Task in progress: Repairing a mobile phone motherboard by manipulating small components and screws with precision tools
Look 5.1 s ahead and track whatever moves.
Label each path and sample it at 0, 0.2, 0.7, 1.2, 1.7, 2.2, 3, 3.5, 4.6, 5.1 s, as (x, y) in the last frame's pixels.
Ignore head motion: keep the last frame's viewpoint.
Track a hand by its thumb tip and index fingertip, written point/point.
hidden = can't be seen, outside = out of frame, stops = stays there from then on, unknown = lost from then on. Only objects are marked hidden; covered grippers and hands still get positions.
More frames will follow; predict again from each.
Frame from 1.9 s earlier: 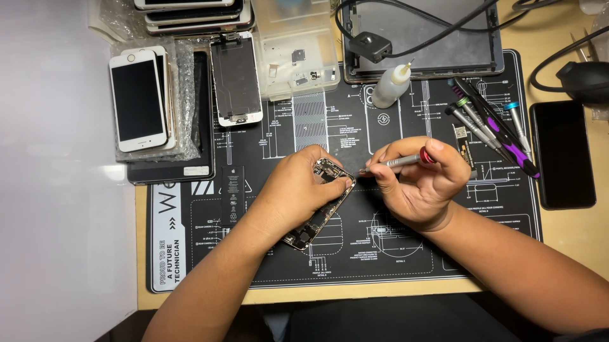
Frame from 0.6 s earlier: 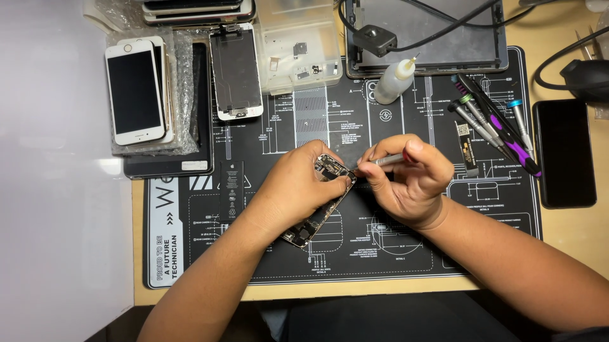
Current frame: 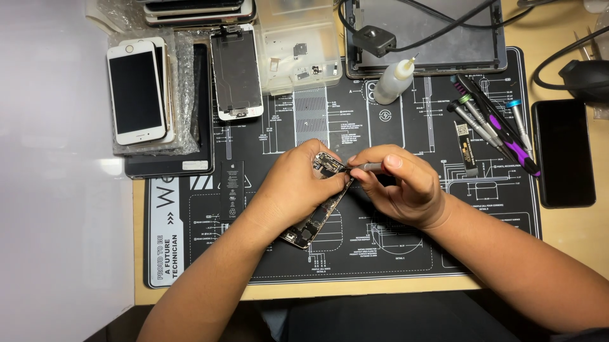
opened phone chassis with motherboard: (317, 200) (317, 200) (316, 201) (316, 201) (316, 201) (315, 202) (316, 201) (317, 200) (342, 168) (350, 166)
silver precision screwdriver with red cap: (374, 166) (372, 167) (371, 168) (366, 175) (365, 175) (361, 176) (367, 170) (387, 155) (369, 158) (366, 161)
left hand: (345, 183)/(335, 167) (344, 184)/(335, 168) (343, 183)/(335, 169) (342, 182)/(335, 169) (342, 181)/(334, 167) (342, 181)/(333, 168) (342, 179)/(334, 169) (342, 181)/(336, 170) (329, 137)/(332, 128) (322, 137)/(333, 139)
right hand: (358, 171)/(387, 160) (356, 172)/(384, 160) (357, 174)/(388, 164) (357, 178)/(378, 177) (355, 178)/(375, 179) (355, 180)/(372, 180) (353, 176)/(382, 169) (365, 167)/(416, 135) (326, 213)/(369, 155) (349, 200)/(374, 161)

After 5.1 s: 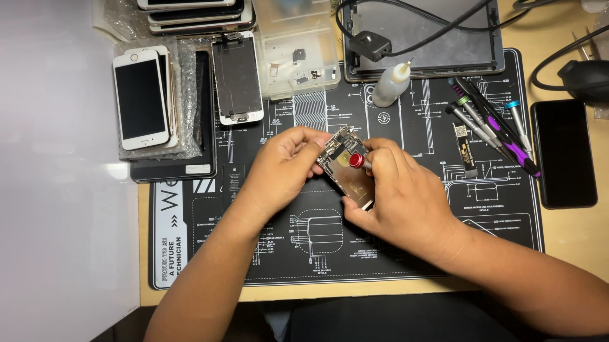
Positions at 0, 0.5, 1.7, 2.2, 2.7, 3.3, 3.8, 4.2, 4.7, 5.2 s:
opened phone chassis with motherboard: (349, 169) (351, 180) (350, 187) (349, 189) (349, 194) (351, 195) stops
silver precision screwdriver with red cap: (365, 163) (360, 175) (359, 179) (361, 180) (380, 153) (387, 143) (384, 145) (383, 146) (380, 147) (377, 151)
left hand: (321, 141)/(333, 142) (324, 167)/(326, 166) (304, 129)/(299, 133) (300, 135)/(299, 142) (318, 151)/(315, 155) (322, 151)/(317, 158) (324, 155)/(320, 159) (327, 157)/(319, 160) (327, 160)/(323, 162) (326, 163)/(324, 163)
right hand: (349, 202)/(373, 164) (354, 211)/(367, 167) (357, 221)/(360, 167) (349, 223)/(367, 177) (362, 173)/(385, 169) (364, 162)/(383, 159) (362, 164)/(382, 161) (362, 167)/(382, 163) (360, 171)/(380, 164) (359, 180)/(378, 168)

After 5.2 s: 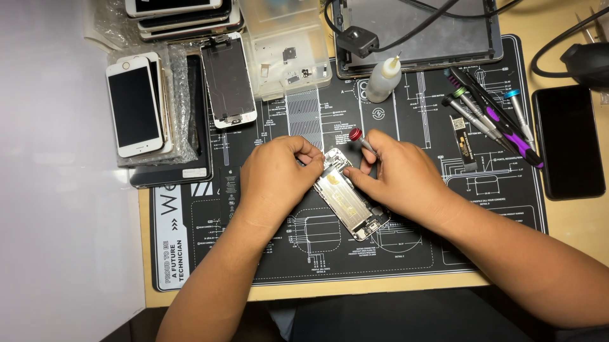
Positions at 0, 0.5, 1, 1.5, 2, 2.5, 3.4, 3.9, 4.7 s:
silver precision screwdriver with red cap: (369, 147) (372, 145) (373, 145) (371, 146) (373, 145) (392, 151) (342, 137) (349, 135) (352, 133)
left hand: (318, 162)/(316, 162) (313, 160)/(317, 159) (313, 162)/(315, 163) (316, 160)/(315, 164) (311, 159)/(314, 162) (303, 167)/(304, 169) (294, 156)/(292, 158) (297, 148)/(295, 140) (304, 148)/(303, 142)
right hand: (352, 178)/(371, 165) (352, 173)/(374, 162) (353, 172)/(374, 162) (353, 174)/(373, 162) (353, 172)/(374, 163) (384, 149)/(371, 158) (341, 137)/(331, 124) (351, 135)/(338, 127) (353, 131)/(339, 127)

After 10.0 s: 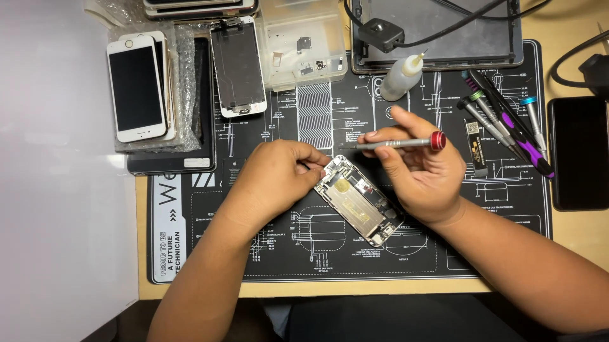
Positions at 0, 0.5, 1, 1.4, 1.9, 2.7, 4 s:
silver precision screwdriver with red cap: (397, 143) (377, 159) (362, 159) (360, 159) (357, 161) (345, 172) (339, 175)
left hand: (318, 172)/(327, 167) (323, 178)/(329, 172) (322, 178)/(329, 172) (323, 177)/(328, 172) (324, 177)/(328, 172) (331, 178)/(327, 176) (329, 178)/(326, 177)
right hand: (382, 150)/(397, 112) (361, 170)/(401, 128) (347, 168)/(368, 134) (347, 168)/(365, 135) (343, 169)/(358, 137) (336, 178)/(340, 162) (341, 179)/(336, 171)

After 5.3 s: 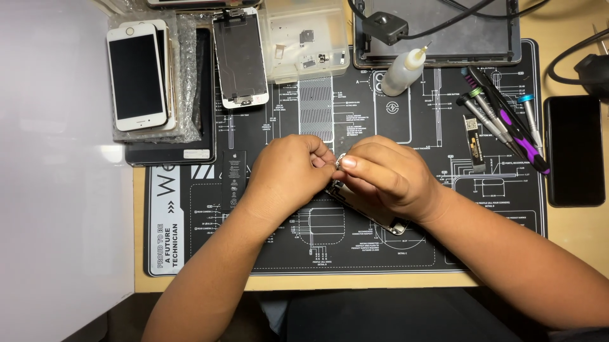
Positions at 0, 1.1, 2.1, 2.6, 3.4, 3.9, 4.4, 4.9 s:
silver precision screwdriver with red cap: (344, 165) (342, 163) (343, 164) (344, 160) (392, 135) (383, 112) (376, 114) (356, 126)
left hand: (330, 170)/(328, 170) (328, 167)/(322, 167) (328, 168)/(322, 166) (328, 168)/(323, 168) (323, 161)/(323, 162) (304, 146)/(306, 150) stops
right hand: (343, 169)/(341, 161) (345, 170)/(339, 159) (341, 171)/(338, 161) (344, 170)/(341, 155) (378, 134)/(382, 125) (383, 114)/(375, 105) (374, 118)/(366, 107) (354, 128)/(344, 112)

